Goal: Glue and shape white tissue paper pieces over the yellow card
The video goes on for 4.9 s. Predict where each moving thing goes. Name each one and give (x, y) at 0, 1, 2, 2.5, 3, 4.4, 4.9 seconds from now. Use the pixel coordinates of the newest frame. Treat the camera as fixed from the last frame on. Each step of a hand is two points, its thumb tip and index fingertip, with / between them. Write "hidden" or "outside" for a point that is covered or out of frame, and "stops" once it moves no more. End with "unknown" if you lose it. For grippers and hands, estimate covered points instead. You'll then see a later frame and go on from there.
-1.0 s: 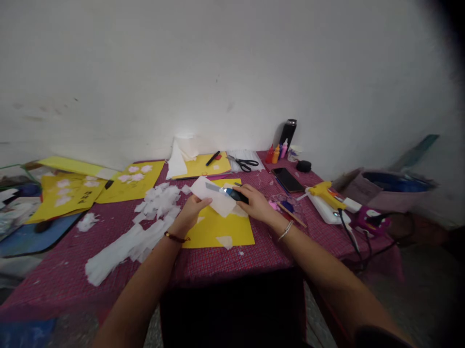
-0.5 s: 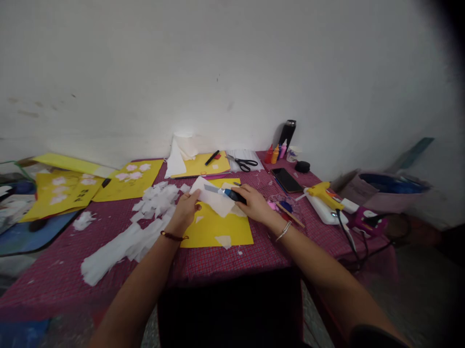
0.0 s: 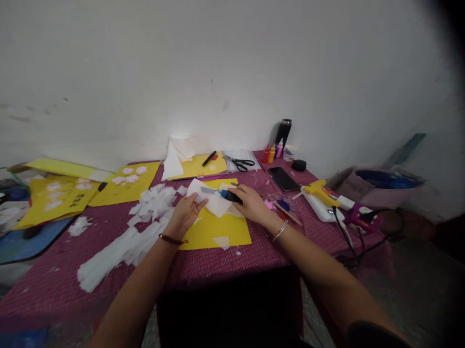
blue and black utility knife: (227, 195) (228, 194) (228, 194) (228, 195) (229, 195) (231, 192) (248, 184)
white tissue paper strip: (208, 196) (210, 198) (205, 196) (206, 197) (208, 198) (213, 207) (206, 206)
left hand: (199, 194)/(193, 197) (202, 194)/(194, 200) (196, 192)/(189, 197) (196, 192)/(190, 196) (197, 193)/(192, 197) (205, 200)/(203, 203) (204, 200)/(202, 199)
right hand: (235, 202)/(227, 190) (237, 201)/(229, 189) (237, 202)/(229, 189) (237, 202)/(229, 190) (236, 203)/(228, 190) (238, 201)/(230, 188) (255, 191)/(251, 183)

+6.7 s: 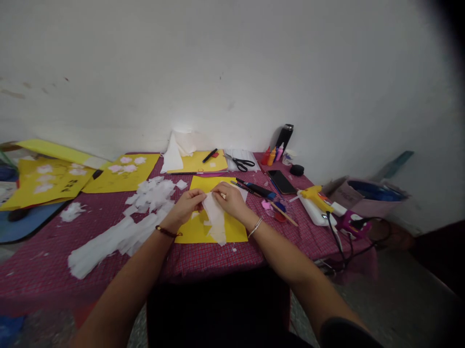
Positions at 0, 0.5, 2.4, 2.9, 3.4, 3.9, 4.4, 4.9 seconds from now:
white tissue paper strip: (215, 213) (212, 203) (211, 193) (210, 191) (211, 197) (212, 199) (215, 196) (211, 198)
left hand: (209, 196)/(204, 200) (201, 198)/(198, 196) (196, 191)/(189, 197) (201, 193)/(191, 194) (203, 193)/(202, 190) (213, 199)/(211, 202) (208, 194)/(206, 197) (208, 196)/(205, 199)
right hand: (216, 193)/(211, 194) (220, 189)/(220, 189) (232, 190)/(231, 191) (226, 190)/(227, 189) (222, 194)/(222, 194) (216, 204)/(216, 201) (227, 187)/(229, 190) (215, 198)/(220, 198)

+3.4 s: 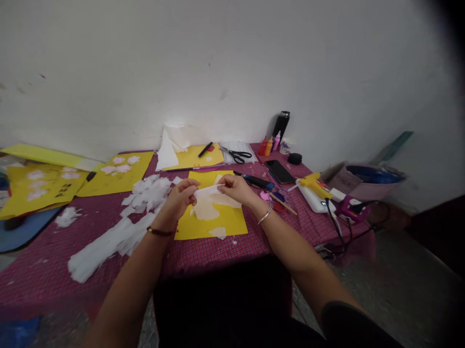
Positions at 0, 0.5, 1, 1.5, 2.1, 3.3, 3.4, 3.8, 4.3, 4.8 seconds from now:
blue and black utility knife: (254, 181) (254, 181) (254, 181) (254, 181) (254, 181) (254, 181) (250, 180) (244, 178) (241, 168) (206, 191)
white tissue paper strip: (207, 192) (209, 195) (211, 191) (207, 193) (205, 187) (203, 186) (196, 187) (179, 183) stops
left hand: (198, 189)/(198, 185) (210, 194)/(208, 197) (204, 189)/(202, 193) (204, 192)/(202, 195) (179, 173)/(189, 183) (197, 186)/(197, 185) (191, 185)/(190, 184) (179, 182)/(172, 183) stops
right hand: (219, 189)/(219, 189) (213, 199)/(213, 196) (223, 181)/(226, 184) (212, 193)/(217, 193) (218, 182)/(221, 181) (220, 179)/(219, 176) (233, 174)/(233, 168) (250, 183)/(249, 178) (247, 175)/(243, 165) (221, 195)/(212, 187)

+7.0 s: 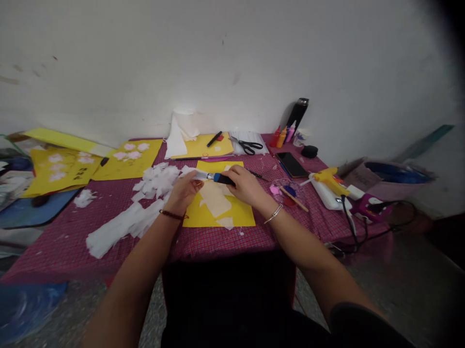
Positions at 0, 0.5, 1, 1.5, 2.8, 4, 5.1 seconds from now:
left hand: (199, 171)/(196, 172) (205, 174)/(198, 179) (204, 177)/(196, 182) (202, 179)/(194, 185) (205, 173)/(204, 176) (211, 182)/(208, 174) (208, 174)/(205, 183)

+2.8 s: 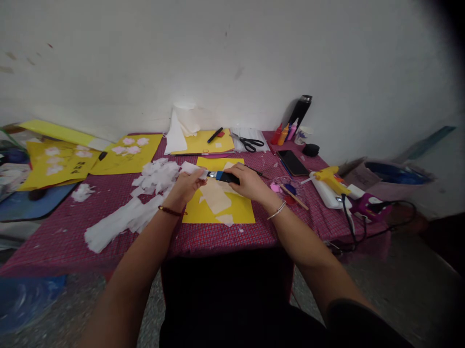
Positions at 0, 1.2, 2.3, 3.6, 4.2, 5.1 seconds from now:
left hand: (205, 169)/(204, 172) (211, 179)/(208, 170) (208, 171)/(205, 180) (187, 156)/(203, 157) (197, 165)/(198, 158) unknown

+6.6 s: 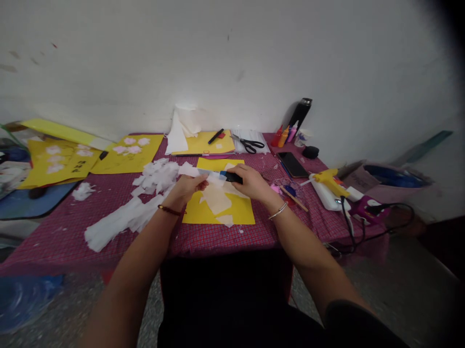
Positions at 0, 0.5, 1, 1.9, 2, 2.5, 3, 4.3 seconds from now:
left hand: (209, 174)/(206, 180) (205, 180)/(200, 185) (207, 180)/(204, 185) (210, 188)/(208, 191) (211, 186)/(208, 190) (198, 165)/(199, 176) (201, 169)/(201, 175) (203, 168)/(195, 173)

